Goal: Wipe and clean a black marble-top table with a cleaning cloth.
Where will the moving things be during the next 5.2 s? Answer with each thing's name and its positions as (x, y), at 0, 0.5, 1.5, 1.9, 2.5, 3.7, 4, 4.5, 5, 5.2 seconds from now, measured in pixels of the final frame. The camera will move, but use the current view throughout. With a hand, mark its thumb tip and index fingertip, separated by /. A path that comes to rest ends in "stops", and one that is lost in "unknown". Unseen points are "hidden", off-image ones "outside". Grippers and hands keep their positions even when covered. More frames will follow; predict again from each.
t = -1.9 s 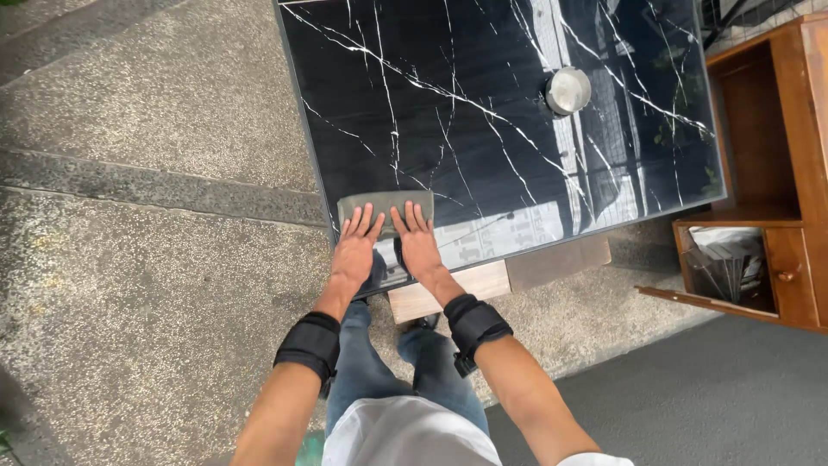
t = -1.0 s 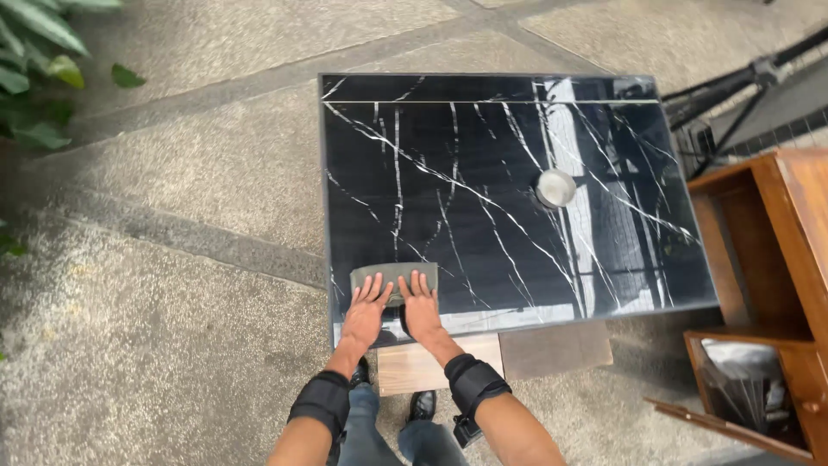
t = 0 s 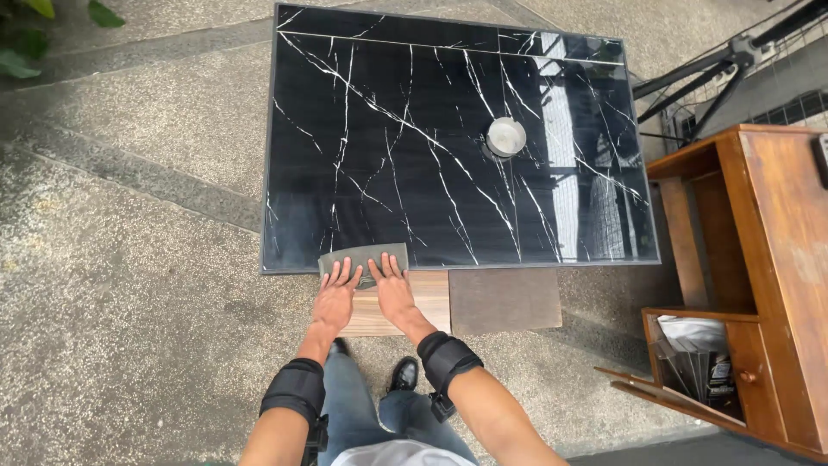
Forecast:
folded grey-green cleaning cloth: (364, 264) (374, 221) (388, 260) (392, 221) (400, 225) (426, 205) (435, 230) (449, 261) (461, 213) (463, 207)
left hand: (350, 291)/(361, 266) (359, 241)/(369, 218) (378, 283)/(385, 261) (383, 241)/(389, 219) (390, 248)/(396, 226) (416, 228)/(424, 207) (423, 253)/(431, 231) (439, 284)/(444, 262) (449, 233)/(457, 214) (450, 230)/(460, 209)
right hand: (387, 288)/(371, 257) (391, 243)/(381, 214) (410, 283)/(396, 255) (408, 243)/(400, 215) (418, 249)/(407, 221) (442, 228)/(435, 202) (452, 254)/(443, 225) (467, 285)/(457, 257) (475, 237)/(468, 209) (477, 229)/(471, 203)

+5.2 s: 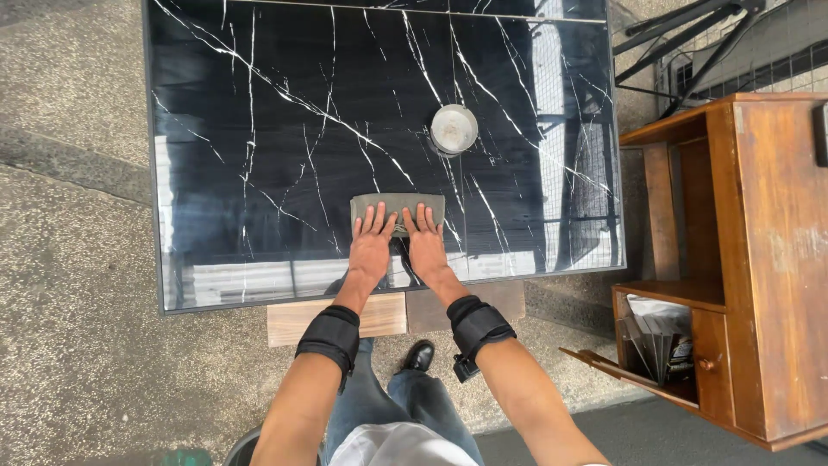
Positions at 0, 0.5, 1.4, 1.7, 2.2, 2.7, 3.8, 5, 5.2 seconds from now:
folded grey-green cleaning cloth: (397, 214) (415, 271) (430, 210) (433, 234) (455, 274) (460, 223) (494, 272) (524, 277) (525, 272)
left hand: (383, 242)/(394, 216) (408, 297)/(413, 273) (412, 238)/(427, 210) (417, 262)/(430, 235) (439, 293)/(445, 276) (447, 229)/(451, 210) (477, 285)/(480, 263) (512, 296)/(517, 275) (512, 291)/(517, 268)
right hand: (415, 239)/(407, 209) (438, 300)/(426, 266) (448, 237)/(440, 205) (454, 259)/(442, 228) (483, 299)/(471, 281) (484, 223)/(487, 194) (513, 278)/(506, 263) (545, 290)/(540, 270) (548, 287)/(543, 264)

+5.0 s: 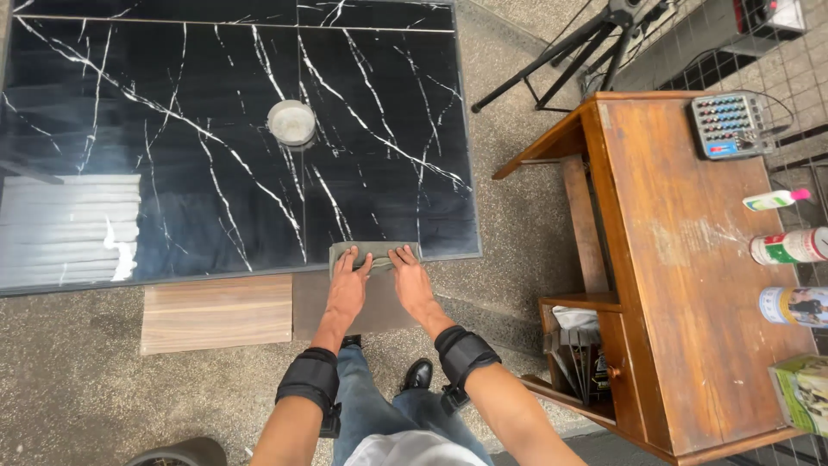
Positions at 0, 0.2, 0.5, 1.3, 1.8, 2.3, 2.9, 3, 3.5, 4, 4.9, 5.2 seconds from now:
folded grey-green cleaning cloth: (375, 256) (379, 252) (383, 216) (412, 245) (421, 228) (424, 187) (441, 249) (442, 249) (448, 187) (442, 202) (412, 178) (409, 141)
left hand: (365, 276)/(370, 255) (368, 272)/(372, 249) (375, 233)/(380, 210) (401, 266)/(408, 242) (414, 247)/(420, 223) (417, 206)/(424, 183) (434, 270)/(440, 245) (437, 268)/(442, 244) (437, 206)/(448, 182) (431, 220)/(443, 197) (414, 184)/(398, 160) (411, 143)/(396, 120)
right hand: (397, 269)/(390, 248) (402, 266)/(395, 243) (413, 233)/(403, 204) (441, 266)/(428, 237) (452, 246)/(438, 218) (453, 203)/(441, 179) (475, 269)/(459, 241) (478, 268)/(461, 239) (478, 204)/(465, 178) (467, 221)/(459, 196) (419, 189)/(432, 164) (415, 150)/(427, 127)

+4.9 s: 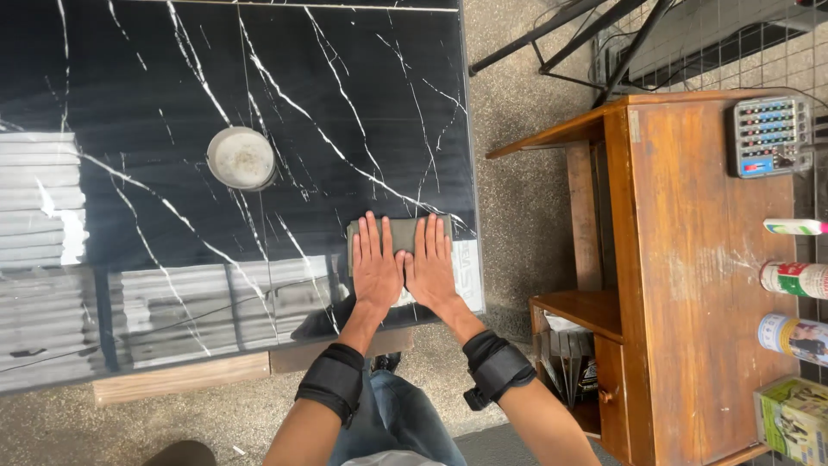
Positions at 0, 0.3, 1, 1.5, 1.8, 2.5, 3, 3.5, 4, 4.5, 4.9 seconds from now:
folded grey-green cleaning cloth: (400, 241) (395, 192) (395, 80) (395, 36) (394, 33) (403, 128) (408, 222) (406, 271) (398, 188) (393, 72) (390, 25)
left hand: (402, 250)/(382, 218) (398, 197)/(378, 165) (397, 84)/(378, 49) (398, 37)/(379, 2) (398, 42)/(381, 8) (405, 135)/(391, 101) (408, 230)/(395, 198) (394, 280)/(382, 251) (392, 197)/(378, 164) (390, 81)/(375, 45) (386, 31)/outside
right hand: (408, 254)/(425, 221) (404, 203)/(419, 171) (401, 90)/(412, 56) (406, 48)/(413, 13) (405, 50)/(412, 15) (411, 140)/(420, 107) (414, 232)/(424, 200) (415, 281)/(420, 251) (408, 196)/(411, 164) (404, 79)/(408, 46) (401, 33)/outside

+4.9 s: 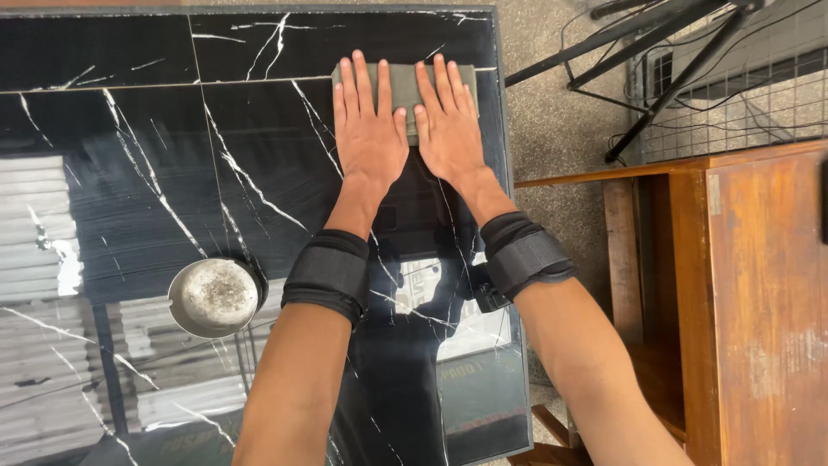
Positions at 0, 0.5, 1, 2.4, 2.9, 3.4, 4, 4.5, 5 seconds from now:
folded grey-green cleaning cloth: (405, 100) (407, 126) (419, 260) (422, 349) (414, 198) (413, 129) (424, 273) (437, 427) (429, 405)
left hand: (401, 108)/(379, 62) (402, 138)/(385, 93) (412, 270)/(397, 231) (414, 357)/(402, 322) (407, 210)/(394, 165) (410, 142)/(395, 98) (418, 287)/(406, 248) (427, 436)/(417, 404) (421, 412)/(410, 379)
right hand: (420, 108)/(422, 65) (421, 135)/(423, 95) (430, 267)/(433, 230) (435, 359)/(436, 323) (425, 207)/(428, 166) (428, 138)/(429, 97) (435, 284)/(438, 247) (447, 441)/(451, 408) (441, 413)/(442, 377)

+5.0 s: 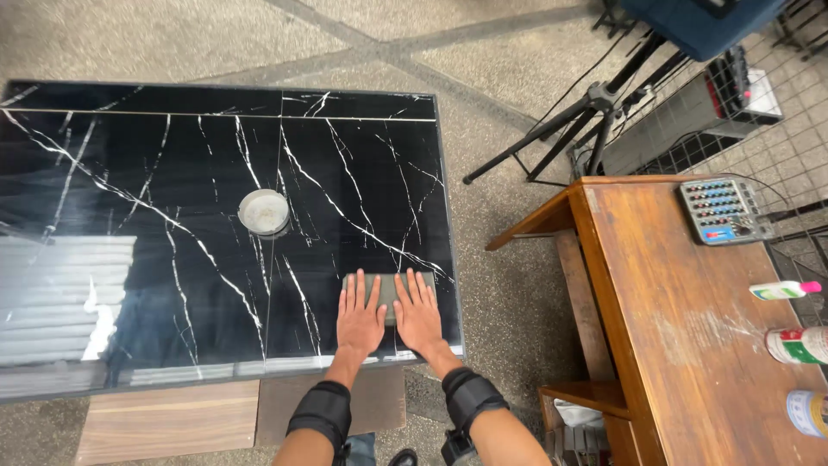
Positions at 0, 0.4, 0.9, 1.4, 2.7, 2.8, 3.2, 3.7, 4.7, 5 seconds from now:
folded grey-green cleaning cloth: (388, 298) (387, 203) (392, 141) (393, 169) (387, 223) (387, 197) (392, 137) (393, 188) (376, 324) (376, 320)
left hand: (383, 306)/(376, 276) (383, 211)/(376, 185) (390, 147)/(384, 124) (390, 176)/(384, 152) (383, 245)/(380, 220) (384, 219)/(381, 194) (394, 157)/(388, 136) (394, 215)/(386, 186) (311, 288)/(299, 260) (297, 243)/(261, 191)
right hand: (396, 303)/(398, 276) (394, 209)/(395, 185) (400, 146)/(401, 126) (400, 175)/(402, 153) (394, 242)/(393, 218) (394, 216)/(393, 192) (400, 157)/(398, 136) (398, 209)/(397, 186) (379, 346)/(378, 317) (380, 344)/(378, 317)

